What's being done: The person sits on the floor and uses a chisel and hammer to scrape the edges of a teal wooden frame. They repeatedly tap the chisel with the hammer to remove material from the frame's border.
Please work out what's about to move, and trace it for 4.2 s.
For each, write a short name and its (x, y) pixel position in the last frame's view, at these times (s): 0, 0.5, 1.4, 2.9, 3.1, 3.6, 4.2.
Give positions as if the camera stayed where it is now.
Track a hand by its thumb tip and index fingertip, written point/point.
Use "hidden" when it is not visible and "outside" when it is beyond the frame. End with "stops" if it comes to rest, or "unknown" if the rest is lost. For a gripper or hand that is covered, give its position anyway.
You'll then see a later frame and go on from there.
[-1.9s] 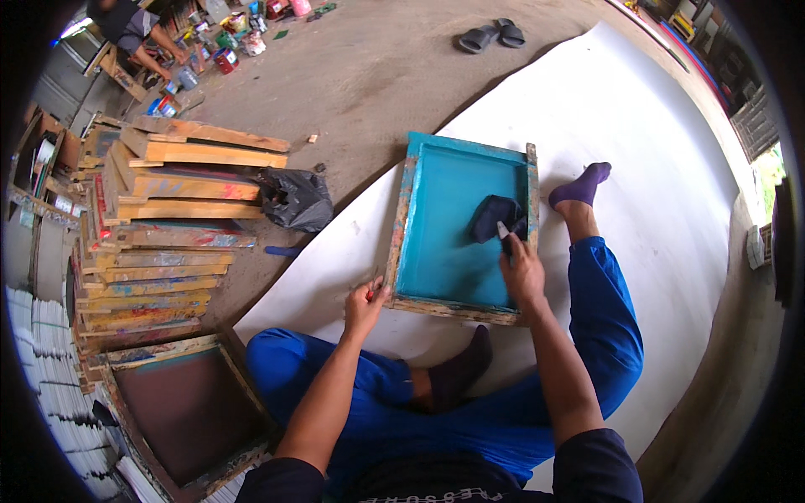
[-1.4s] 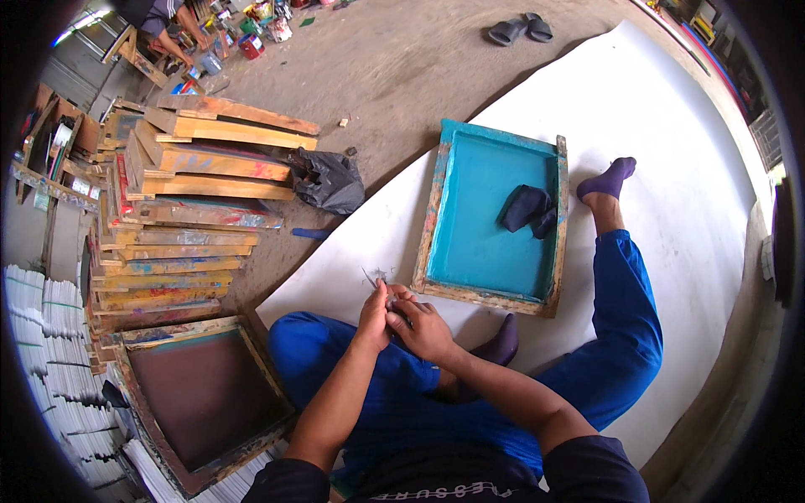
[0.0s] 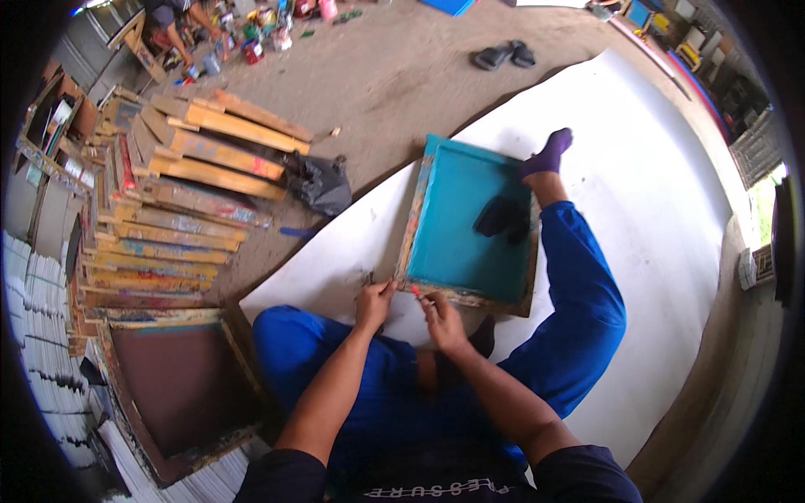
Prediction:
thin red-handled chisel: (418, 293) (415, 293) (430, 305) (386, 268) (386, 271) (426, 159) (321, 161)
dark metal pliers: (370, 280) (369, 280) (380, 274) (368, 284) (375, 289) (367, 278) (323, 254)
left hand: (395, 284)/(390, 281) (395, 284)/(390, 282) (401, 286)/(400, 279) (388, 280)/(386, 274) (391, 281)/(388, 274) (395, 280)/(385, 274) (346, 250)/(339, 240)
right hand: (423, 305)/(426, 299) (426, 312)/(429, 298) (428, 312)/(431, 299) (396, 274)/(397, 265) (395, 273)/(395, 268) (422, 170)/(430, 172) (319, 178)/(324, 174)

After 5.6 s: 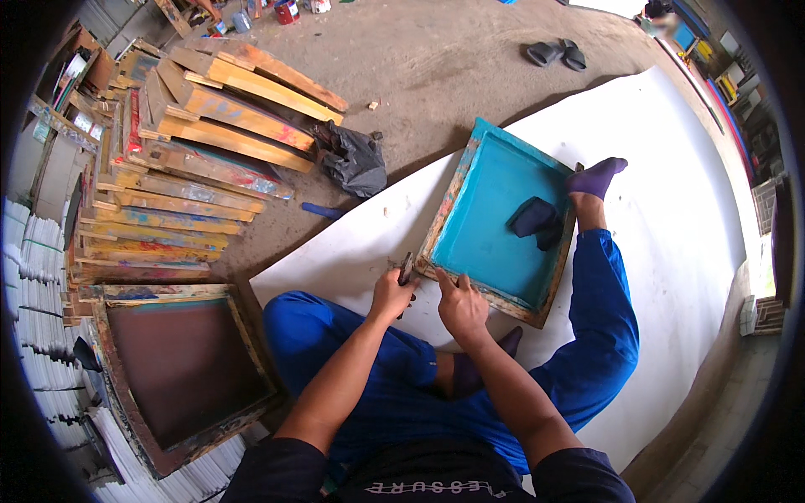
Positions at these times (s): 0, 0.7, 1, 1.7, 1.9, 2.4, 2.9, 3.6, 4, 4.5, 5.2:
thin red-handled chisel: (438, 270) (437, 278) (434, 273) (439, 271) (446, 262) (442, 260) (442, 262) (447, 263) (450, 248) (448, 249) (455, 253)
left hand: (420, 280)/(413, 281) (421, 283)/(417, 286) (419, 283)/(415, 285) (417, 277)/(412, 279) (418, 271)/(413, 270) (422, 272)/(413, 274) stops
right hand: (449, 293)/(441, 271) (443, 299)/(438, 277) (438, 286)/(436, 269) (449, 282)/(446, 268) (456, 280)/(451, 263) (452, 278)/(447, 263) (449, 277)/(445, 261) (448, 268)/(443, 258) (460, 263)/(455, 250) (457, 269)/(454, 253) (457, 259)/(454, 248)

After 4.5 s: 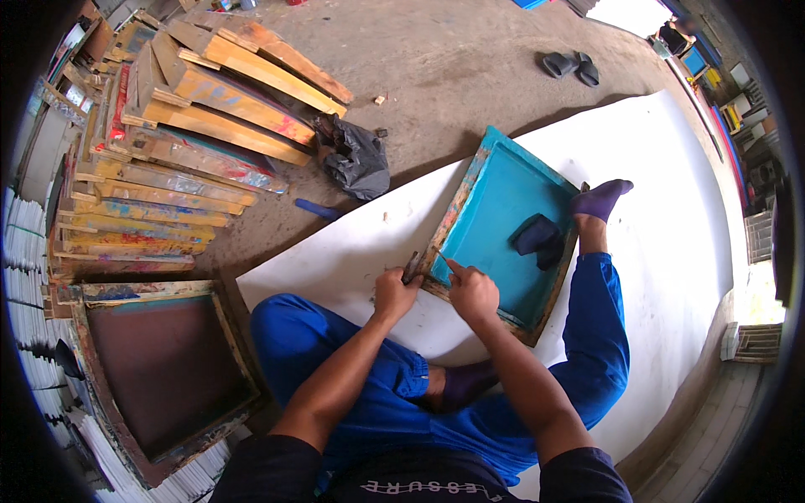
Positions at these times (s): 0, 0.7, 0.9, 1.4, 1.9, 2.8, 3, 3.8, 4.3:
thin red-handled chisel: (447, 260) (453, 264) (455, 249) (452, 250) (452, 248) (454, 251) (456, 252) (461, 247) (460, 238)
right hand: (455, 282)/(452, 265) (456, 271)/(452, 259) (466, 266)/(462, 252) (464, 268)/(458, 252) (460, 265)/(454, 250) (464, 269)/(458, 255) (461, 264)/(456, 251) (465, 252)/(462, 243) (470, 255)/(465, 242)

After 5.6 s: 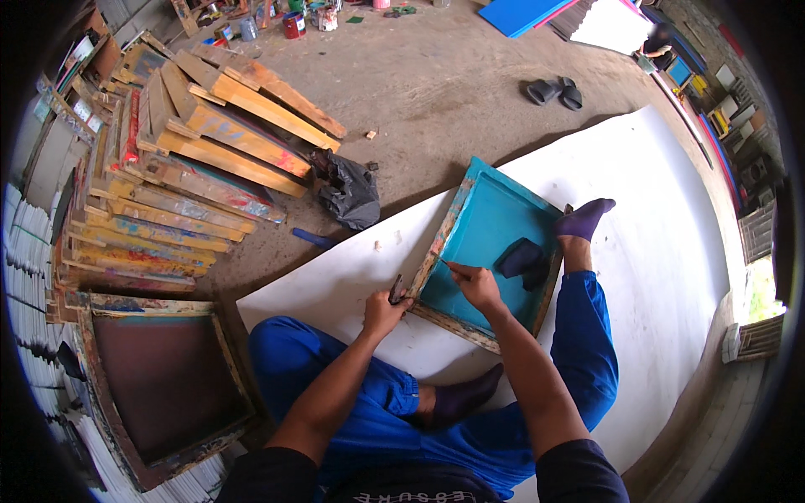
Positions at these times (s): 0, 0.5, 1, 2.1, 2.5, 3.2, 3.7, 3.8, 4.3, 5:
thin red-handled chisel: (449, 265) (451, 265) (451, 255) (451, 256) (454, 247) (451, 247) (460, 242) (461, 241) (458, 241) (463, 233)
right hand: (454, 272)/(449, 262) (456, 267)/(449, 265) (462, 271)/(457, 258) (457, 265)/(453, 253) (463, 262)/(459, 249) (458, 260)/(453, 245) (466, 255)/(463, 241) (466, 254)/(463, 241) (465, 257)/(460, 241) (471, 248)/(469, 238)

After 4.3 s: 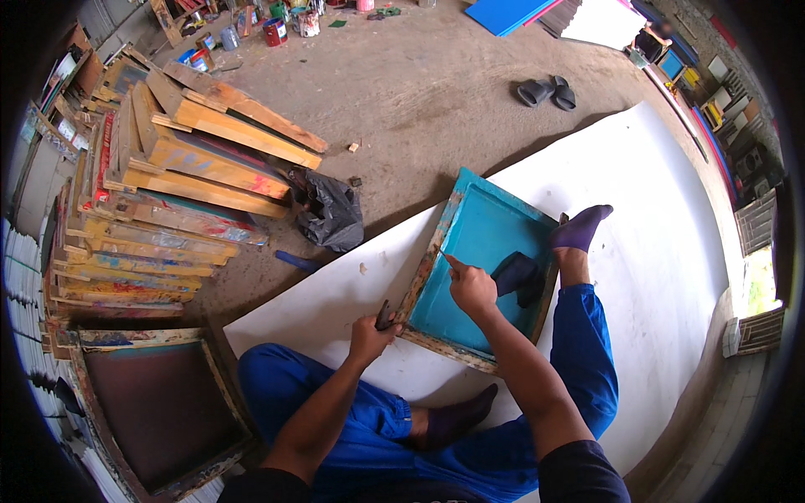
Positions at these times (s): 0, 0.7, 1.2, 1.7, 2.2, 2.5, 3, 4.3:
thin red-handled chisel: (448, 258) (453, 250) (453, 245) stops
right hand: (455, 275)/(450, 258) (462, 265)/(459, 255) (460, 262)/(455, 247) (460, 263)/(454, 246) (461, 259)/(456, 246) (459, 250)/(455, 239) (466, 250)/(462, 239) (458, 254)/(454, 239)

